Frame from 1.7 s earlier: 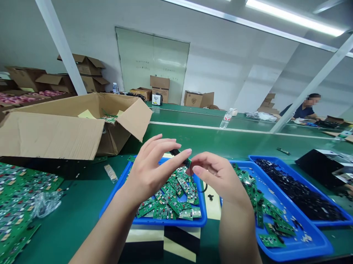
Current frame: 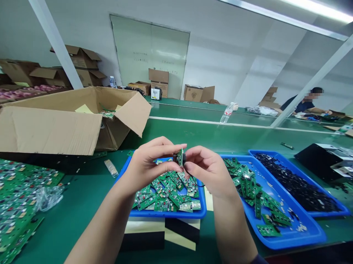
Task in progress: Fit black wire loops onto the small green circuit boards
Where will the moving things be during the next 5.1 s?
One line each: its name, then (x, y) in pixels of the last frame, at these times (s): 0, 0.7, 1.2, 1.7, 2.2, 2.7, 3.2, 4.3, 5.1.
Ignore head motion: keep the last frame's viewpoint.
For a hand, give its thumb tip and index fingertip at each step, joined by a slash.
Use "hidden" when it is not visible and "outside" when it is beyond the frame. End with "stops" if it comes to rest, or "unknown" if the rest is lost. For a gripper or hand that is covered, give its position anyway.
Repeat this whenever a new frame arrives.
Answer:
small green circuit board: (179, 157) (180, 148) (183, 149) (183, 149) (186, 154) (184, 153) (190, 157) (171, 150) (171, 144)
thin black flexible strip: (184, 158) (186, 156) (186, 152) (189, 164) (189, 150) (193, 154) (193, 144) (202, 148) (183, 159)
left hand: (182, 171)/(189, 147) (185, 158)/(183, 142) (187, 160)/(187, 147) (187, 159)/(184, 148) (188, 160)/(191, 162) (184, 159)/(189, 152) (187, 167)/(197, 153) (168, 158)/(180, 149) (168, 150)/(179, 140)
right hand: (185, 166)/(183, 159) (187, 161)/(187, 162) (188, 156)/(188, 158) (186, 158)/(189, 164) (195, 151)/(192, 149) (225, 145)/(219, 144) (195, 152)/(194, 156) (266, 142)/(262, 139) (186, 160)/(180, 174)

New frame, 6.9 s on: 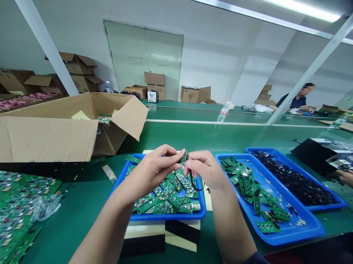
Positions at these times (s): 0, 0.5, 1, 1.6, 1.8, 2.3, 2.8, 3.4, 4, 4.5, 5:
small green circuit board: (183, 158) (188, 161) (183, 160) (207, 150) hidden hidden hidden hidden hidden hidden hidden
thin black flexible strip: (194, 183) (194, 172) (200, 141) (215, 135) (238, 148) (223, 137) (195, 138) (178, 144) (174, 165) (178, 165) (190, 163)
small green circuit board: hidden hidden hidden hidden hidden (174, 162) (181, 143) (165, 148) (165, 153) (168, 153) (170, 157)
left hand: (178, 166)/(192, 155) (188, 157)/(191, 167) (186, 156)/(190, 152) (186, 156)/(186, 147) (179, 178)/(177, 173) (179, 166)/(180, 168) (181, 157)/(174, 130) (176, 148)/(174, 147) (179, 156)/(173, 162) (181, 156)/(179, 154) (176, 151)/(181, 148)
right hand: (185, 163)/(186, 176) (192, 158)/(195, 170) (193, 150)/(192, 143) (211, 143)/(212, 136) (234, 153)/(234, 147) (217, 142)/(219, 139) (189, 143)/(192, 134) (176, 159)/(172, 144) (180, 163)/(174, 138) (182, 151)/(180, 150) (191, 150)/(188, 151)

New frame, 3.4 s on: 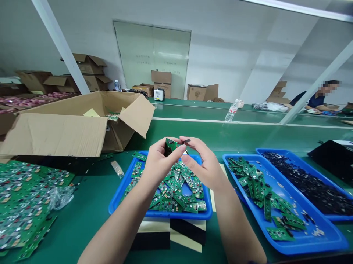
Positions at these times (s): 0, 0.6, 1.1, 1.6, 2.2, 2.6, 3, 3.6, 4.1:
thin black flexible strip: (185, 142) (180, 163) (185, 163) (197, 162) (196, 178) (194, 180) (199, 167) (193, 150) (196, 139)
small green circuit board: (171, 146) (171, 150) (174, 150) (176, 154) (181, 164) (182, 164) (179, 160) (187, 156) (180, 149)
left hand: (183, 146)/(181, 145) (186, 155)/(179, 160) (188, 154)/(186, 152) (183, 149)/(188, 146) (186, 155)/(198, 154) (188, 153)/(192, 166) (185, 146)/(189, 158) (191, 152)/(189, 169) (188, 155)/(188, 139)
right hand: (183, 157)/(179, 141) (187, 161)/(181, 136) (189, 149)/(187, 148) (198, 148)/(195, 149) (192, 155)/(189, 160) (191, 154)/(191, 156) (194, 149)/(188, 148) (196, 145)/(188, 142) (198, 150)/(196, 149)

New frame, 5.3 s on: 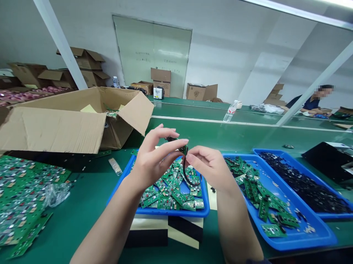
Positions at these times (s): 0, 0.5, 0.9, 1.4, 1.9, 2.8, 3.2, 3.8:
thin black flexible strip: (186, 174) (198, 181) (187, 153) (185, 144) (193, 145) (192, 156) (199, 169) (201, 166)
small green circuit board: (178, 145) (176, 150) (182, 149) (179, 152) (184, 159) (176, 144) (179, 146) (185, 151)
left hand: (180, 152)/(188, 144) (181, 158)/(185, 143) (185, 159)/(191, 147) (182, 146)/(187, 137) (190, 154)/(193, 155) (182, 152)/(186, 138) (180, 152)/(190, 144) (183, 158)/(193, 145)
right hand: (186, 158)/(183, 163) (185, 160)/(187, 172) (186, 152)/(188, 155) (191, 150)/(187, 152) (198, 142)/(191, 143) (196, 155)/(189, 151) (187, 155)/(188, 163) (188, 158)/(191, 166)

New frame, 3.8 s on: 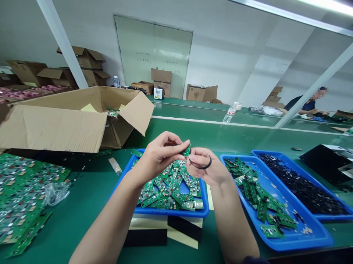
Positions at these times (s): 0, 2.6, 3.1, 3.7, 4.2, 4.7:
thin black flexible strip: (201, 166) hidden hidden (222, 127) (183, 140) (191, 120)
small green circuit board: hidden hidden hidden hidden (178, 156) (180, 141)

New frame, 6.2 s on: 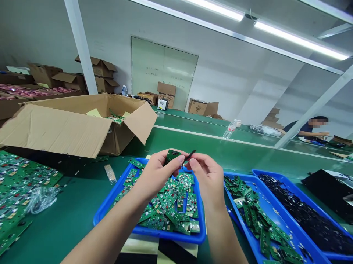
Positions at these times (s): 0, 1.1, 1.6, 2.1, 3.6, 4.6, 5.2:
thin black flexible strip: (188, 158) (187, 184) (185, 160) (192, 160) (190, 168) (188, 156) (195, 158)
small green circuit board: (173, 157) (182, 175) (182, 170) (185, 168) (182, 161) (183, 165) (185, 173)
left hand: (186, 158)/(188, 159) (188, 167)/(198, 164) (187, 159)/(194, 156) (189, 159)/(195, 155) (186, 167)/(189, 157) (187, 163)/(192, 153) (191, 168)/(194, 172)
right hand: (192, 160)/(189, 158) (191, 168)/(188, 173) (191, 164)/(198, 151) (199, 162)/(195, 163) (189, 175)/(188, 184) (191, 162)/(193, 149) (202, 158)/(195, 156)

